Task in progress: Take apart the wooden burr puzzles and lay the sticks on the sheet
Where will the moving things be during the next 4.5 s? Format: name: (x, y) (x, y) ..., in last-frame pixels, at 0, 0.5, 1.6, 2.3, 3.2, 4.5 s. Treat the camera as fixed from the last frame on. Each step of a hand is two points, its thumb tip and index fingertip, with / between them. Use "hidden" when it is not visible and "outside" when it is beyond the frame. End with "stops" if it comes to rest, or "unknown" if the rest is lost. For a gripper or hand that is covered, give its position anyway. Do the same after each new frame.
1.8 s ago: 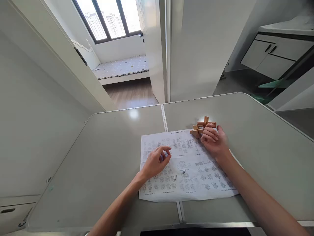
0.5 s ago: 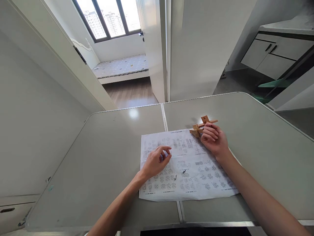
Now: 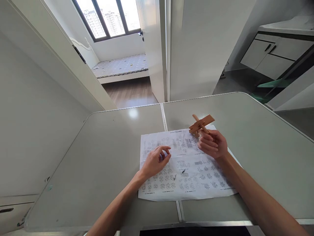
wooden slat with slot and side notch: (201, 125) (179, 154) (176, 161) (176, 160) (174, 159) (166, 161)
wooden slat with C-shaped notch: (202, 127) (178, 156) (176, 164) (175, 163) (174, 163) (172, 150)
wooden slat with closed slot: (202, 123) (178, 157) (176, 163) (175, 162) (174, 162) (174, 149)
left hand: (170, 155)/(171, 151) (178, 177)/(172, 144) (176, 186)/(177, 149) (177, 187)/(176, 149) (176, 184)/(179, 159) (169, 158)/(167, 163)
right hand: (206, 131)/(212, 140) (187, 163)/(199, 168) (184, 172)/(198, 175) (182, 168)/(196, 172) (181, 165)/(190, 174) (178, 153)/(184, 164)

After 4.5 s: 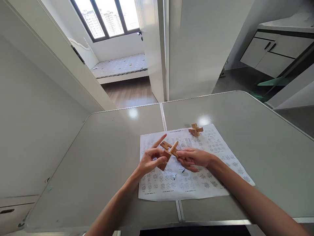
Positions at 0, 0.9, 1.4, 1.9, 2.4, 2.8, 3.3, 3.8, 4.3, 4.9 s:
wooden slat with slot and side notch: (164, 161) (153, 143) (149, 142) stops
wooden slat with closed slot: (173, 148) (172, 150) (172, 153) stops
left hand: (168, 158)/(166, 162) (154, 142)/(155, 141) (149, 141)/(150, 139) (149, 141)/(149, 140) (158, 144)/(159, 153) (162, 147)/(164, 156) (160, 145)/(162, 155) stops
right hand: (177, 152)/(183, 163) (177, 153)/(183, 163) (177, 156)/(184, 165) (178, 158)/(185, 168) (177, 159)/(185, 168) (177, 158)/(186, 166) (178, 159)/(167, 144) (178, 159)/(169, 148) (178, 160)/(170, 148) (177, 156)/(172, 150)

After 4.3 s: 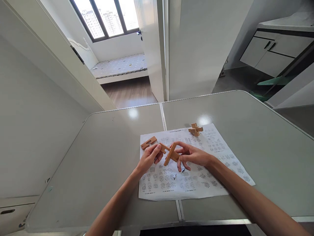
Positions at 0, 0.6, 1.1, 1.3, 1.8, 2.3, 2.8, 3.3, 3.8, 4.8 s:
wooden slat with C-shaped notch: (169, 153) (169, 151) (168, 150) (168, 150) (168, 149) (168, 148) (167, 147) (167, 146) (167, 146) (168, 153)
wooden slat with closed slot: (170, 154) (172, 153) (173, 152) (173, 152) (174, 152) (175, 152) (177, 150) (177, 148) stops
right hand: (178, 160)/(170, 148) (177, 156)/(172, 150) (178, 153)/(173, 149) (177, 153)/(173, 149) (177, 152)/(172, 148) (177, 153)/(172, 147) (178, 150)/(175, 148) (177, 146)/(173, 146) (177, 146)/(174, 146) (176, 143)/(173, 140)

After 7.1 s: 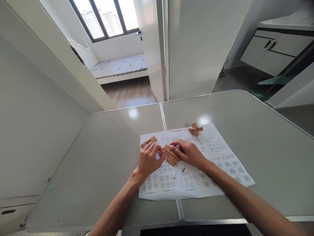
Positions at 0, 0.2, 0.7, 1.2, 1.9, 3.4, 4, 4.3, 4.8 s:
wooden slat with C-shaped notch: (169, 157) (169, 159) (165, 157) (158, 151) (157, 148) hidden (153, 147) stops
wooden slat with closed slot: (172, 153) (174, 155) (169, 149) (160, 144) (154, 143) (151, 142) stops
wooden burr puzzle of square sticks: (196, 129) (196, 129) (196, 129) (196, 129) (196, 129) (196, 129) (194, 129) (188, 129) (174, 145)
left hand: (162, 151)/(161, 153) (173, 164)/(177, 153) (171, 159)/(168, 148) (164, 150)/(159, 144) (162, 147)/(153, 138) (164, 151)/(167, 145) (173, 165)/(171, 168) (173, 164)/(171, 166) (170, 155)/(168, 151)
right hand: (173, 148)/(170, 147) (176, 145)/(171, 143) (177, 143)/(174, 139) (178, 142)/(175, 138) (177, 143)/(175, 140) (190, 126)/(183, 132) (192, 127)/(187, 131) (184, 130)/(181, 138) (171, 151)/(175, 158)

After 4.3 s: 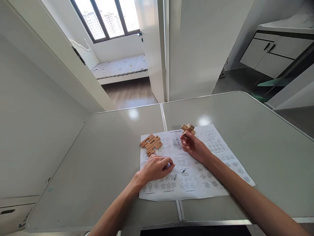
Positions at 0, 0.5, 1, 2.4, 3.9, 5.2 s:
wooden burr puzzle of square sticks: (188, 130) (174, 146) (170, 153) (169, 158) (165, 156) (165, 155)
left hand: (173, 165)/(171, 167) (170, 156)/(169, 151) (174, 164)/(172, 148) (174, 171)/(171, 152) (172, 169)/(166, 150) (172, 165)/(164, 147)
right hand: (185, 131)/(182, 138) (172, 151)/(175, 158) (170, 159)/(175, 165) (171, 164)/(175, 169) (166, 161)/(173, 166) (166, 158)/(165, 159)

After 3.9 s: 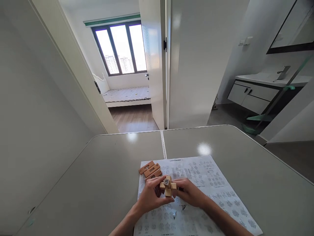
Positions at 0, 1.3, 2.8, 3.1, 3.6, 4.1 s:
left hand: (175, 202)/(169, 179) (175, 197)/(168, 176) (173, 192)/(167, 175) (176, 193)/(167, 176) (174, 193)/(166, 179) (166, 183)/(171, 190)
right hand: (169, 192)/(176, 199) (169, 189)/(167, 190) (171, 184)/(164, 179) (171, 185)/(166, 180) (172, 181)/(169, 186) (166, 205)/(163, 177)

